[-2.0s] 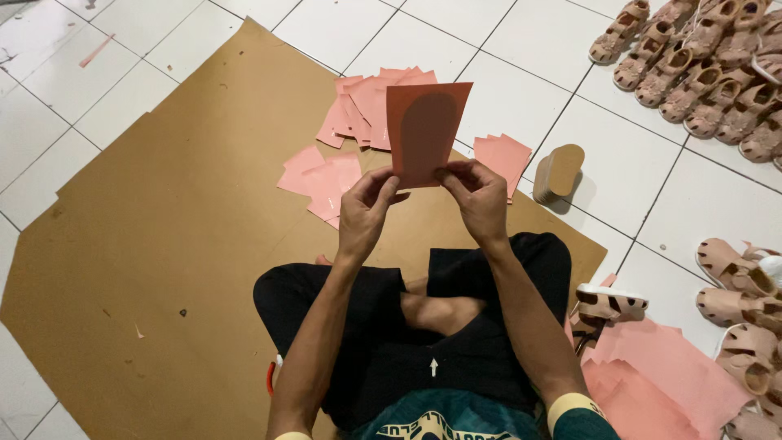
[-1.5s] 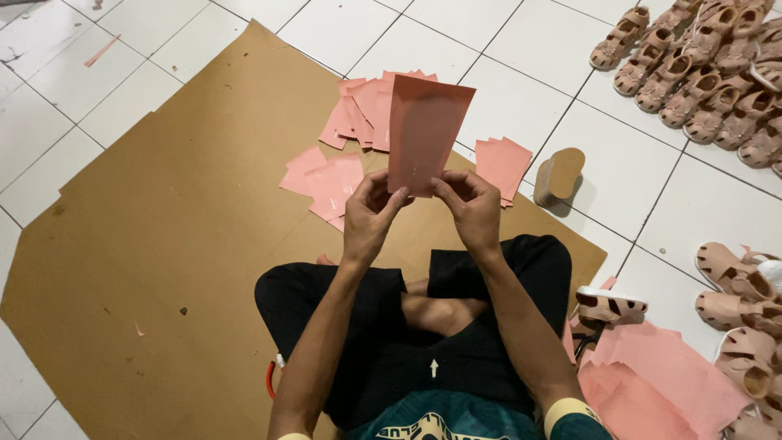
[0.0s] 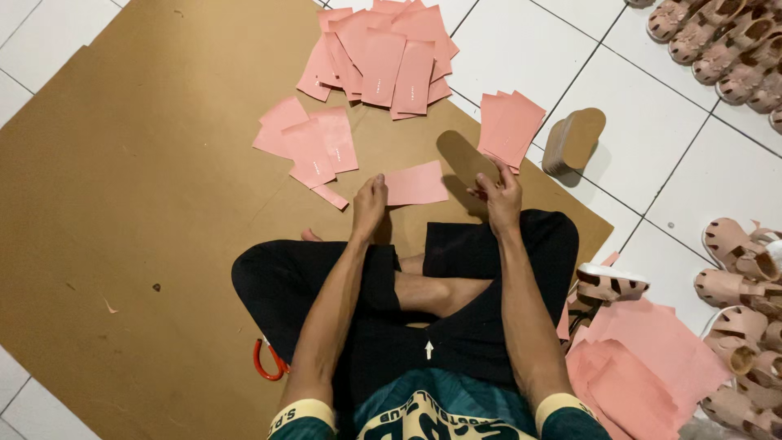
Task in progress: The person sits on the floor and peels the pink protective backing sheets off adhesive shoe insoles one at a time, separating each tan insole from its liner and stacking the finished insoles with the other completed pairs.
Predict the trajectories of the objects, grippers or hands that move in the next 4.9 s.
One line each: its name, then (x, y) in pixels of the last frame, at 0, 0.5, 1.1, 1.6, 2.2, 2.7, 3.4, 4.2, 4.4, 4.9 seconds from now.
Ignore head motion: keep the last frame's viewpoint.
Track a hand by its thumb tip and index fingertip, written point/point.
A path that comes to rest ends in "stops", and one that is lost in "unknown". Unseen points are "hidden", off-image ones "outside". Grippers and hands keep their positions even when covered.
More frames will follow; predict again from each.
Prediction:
pink sheet: (414, 185) (397, 179) (417, 175) (417, 176) (416, 176) stops
tan insole: (468, 161) (432, 176) (417, 178) stops
left hand: (381, 177)/(385, 190) (392, 221)/(388, 188) (388, 223)/(386, 191) (387, 225)/(386, 190) (388, 224)/(386, 190) (388, 224)/(386, 191) (387, 222)/(387, 184) (385, 222)/(389, 188) (386, 220)/(389, 187) (399, 213)/(389, 187)
right hand: (479, 173)/(484, 156) (451, 169)/(460, 155) (431, 166)/(445, 153) (430, 168)/(444, 156) (430, 168)/(443, 157) (429, 169)/(444, 158) (429, 170)/(444, 158) (441, 170)/(450, 163) (440, 170)/(451, 164) (435, 173)/(447, 163)

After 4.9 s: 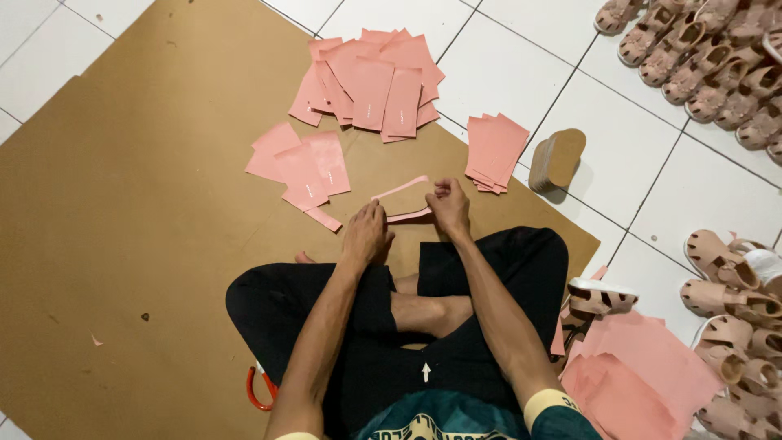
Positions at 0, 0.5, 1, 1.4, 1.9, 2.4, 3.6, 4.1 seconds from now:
pink sheet: (402, 199) (401, 156) (384, 128) (428, 217) (421, 228) (425, 226) (443, 160) (405, 177)
tan insole: (403, 200) hidden hidden hidden (430, 176) hidden (444, 168) (421, 165)
left hand: (392, 233)/(381, 207) (385, 197)/(390, 194) (394, 182)/(394, 177) (428, 224)/(409, 195) (406, 218)/(405, 167) (426, 233)/(418, 189) (400, 208)/(393, 204) (382, 182)/(387, 185)
right hand: (426, 194)/(438, 183) (423, 193)/(422, 187) (434, 186)/(438, 160) (454, 190)/(459, 173) (446, 199)/(448, 186) (457, 178)/(453, 167) (484, 151)/(500, 124) (442, 198)/(441, 187)

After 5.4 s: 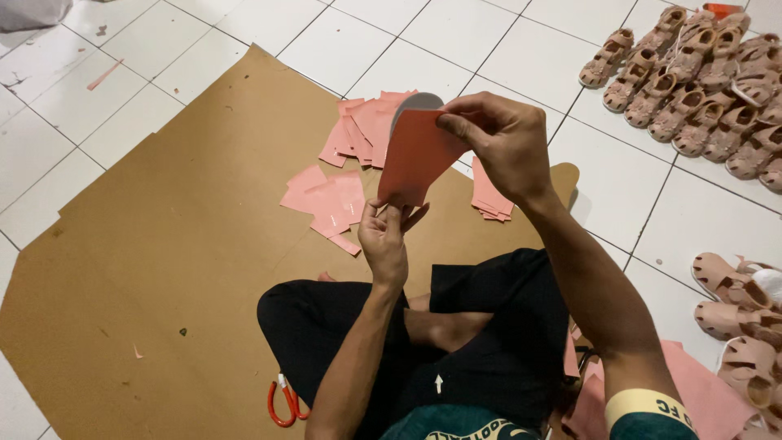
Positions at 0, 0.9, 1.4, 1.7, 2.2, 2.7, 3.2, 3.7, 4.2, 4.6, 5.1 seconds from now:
pink sheet: (418, 155) (414, 211) (415, 234) (411, 232) (422, 231) stops
tan insole: (413, 108) (428, 228) (452, 223) (431, 228) (423, 232) stops
left hand: (397, 201)/(400, 199) (399, 221)/(403, 226) (389, 243)/(386, 233) (391, 272)/(396, 251) stops
right hand: (445, 119)/(443, 111) (439, 237)/(441, 212) (457, 226)/(457, 223) (432, 232)/(435, 226) (426, 236)/(429, 228) (425, 235)/(430, 227) (425, 237)/(431, 228) (426, 238)/(433, 231) (424, 238)/(432, 231) (443, 223)/(448, 227) (441, 225)/(463, 216)

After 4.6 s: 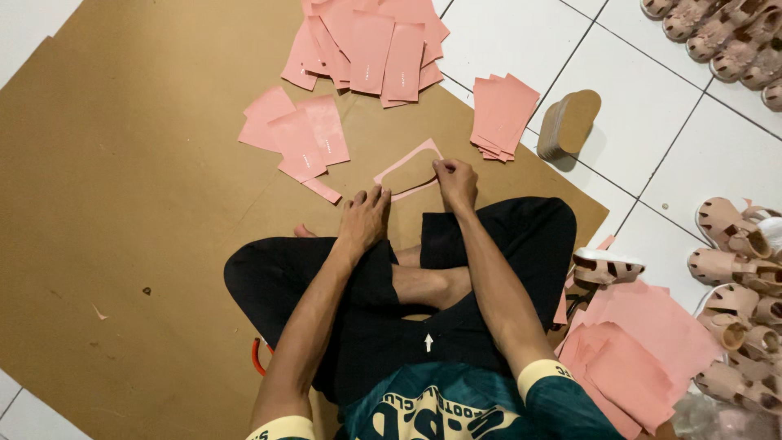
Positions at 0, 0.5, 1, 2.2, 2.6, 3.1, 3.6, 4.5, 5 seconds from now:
pink sheet: (409, 170) (411, 170) (410, 145) (376, 107) (422, 185) (424, 195) (440, 199) (414, 54) (375, 97)
tan insole: (409, 172) (411, 172) (410, 148) (380, 113) hidden hidden hidden (415, 69) (397, 69)
left hand: (382, 213)/(386, 190) (383, 217)/(387, 193) (385, 179)/(385, 174) (428, 178)/(431, 167) (427, 179)/(415, 153) (423, 190)/(408, 137) (433, 201)/(418, 151) (375, 149)/(375, 124) (354, 127)/(360, 126)
right hand: (435, 160)/(441, 165) (434, 164)/(459, 153) (450, 148)/(447, 141) (448, 129)/(451, 92) (485, 120)/(458, 109) (463, 140)/(454, 129) (456, 145)/(453, 131) (474, 58)/outside (424, 111)/(432, 92)

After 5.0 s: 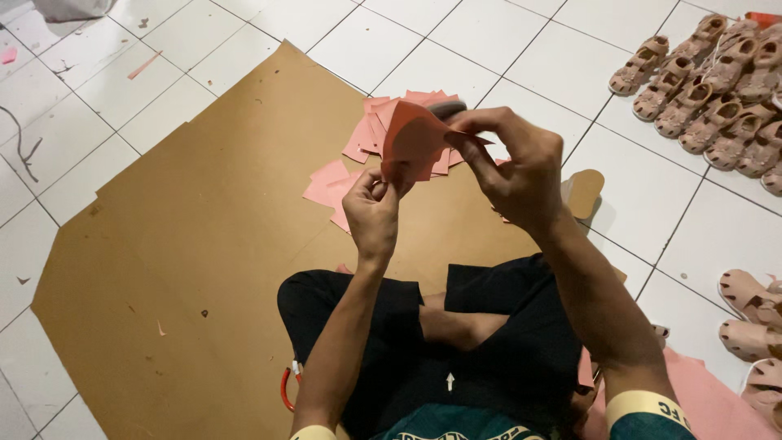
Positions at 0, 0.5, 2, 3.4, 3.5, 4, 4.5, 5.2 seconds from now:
pink sheet: (414, 143) (430, 116) (435, 118) (444, 216) (444, 219) (439, 224) (424, 206) (437, 224)
left hand: (398, 170)/(402, 172) (405, 182)/(409, 171) (414, 187)/(418, 174) (438, 271)/(437, 241) (439, 280)/(440, 251) (445, 283)/(434, 249) (428, 224)/(412, 206) (422, 264)/(423, 239)
right hand: (444, 139)/(450, 127) (464, 69)/(463, 61) (467, 55)/(506, 36) (414, 259)/(429, 228) (409, 257)/(426, 226) (427, 210)/(444, 183) (499, 209)/(490, 205) (409, 248)/(423, 216)

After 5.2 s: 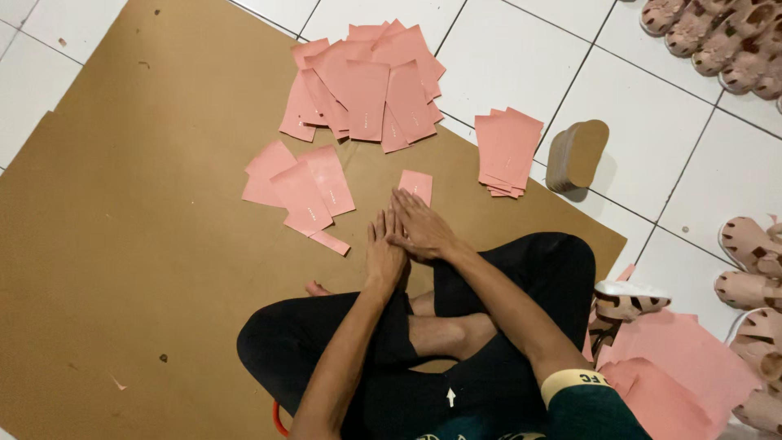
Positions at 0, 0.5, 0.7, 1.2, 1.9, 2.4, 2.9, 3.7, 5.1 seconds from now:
pink sheet: (413, 199) (410, 204) (411, 200) (406, 213) (416, 188) (413, 201) (431, 204) (433, 224) (389, 202)
tan insole: hidden hidden hidden hidden hidden (414, 205) (431, 208) hidden hidden
left hand: (402, 243)/(399, 214) (413, 235)/(396, 211) (414, 235)/(403, 206) (420, 240)/(401, 214) (415, 233)/(386, 220) (389, 245)/(394, 225) (409, 265)/(420, 253) (399, 256)/(418, 252) (418, 271)/(391, 239)
right hand: (386, 239)/(395, 194) (455, 174)/(450, 159) (397, 248)/(402, 207) (392, 197)/(400, 160) (453, 196)/(451, 192) (449, 242)/(441, 231) (460, 247)/(451, 241) (462, 246)/(445, 238) (367, 238)/(370, 194)

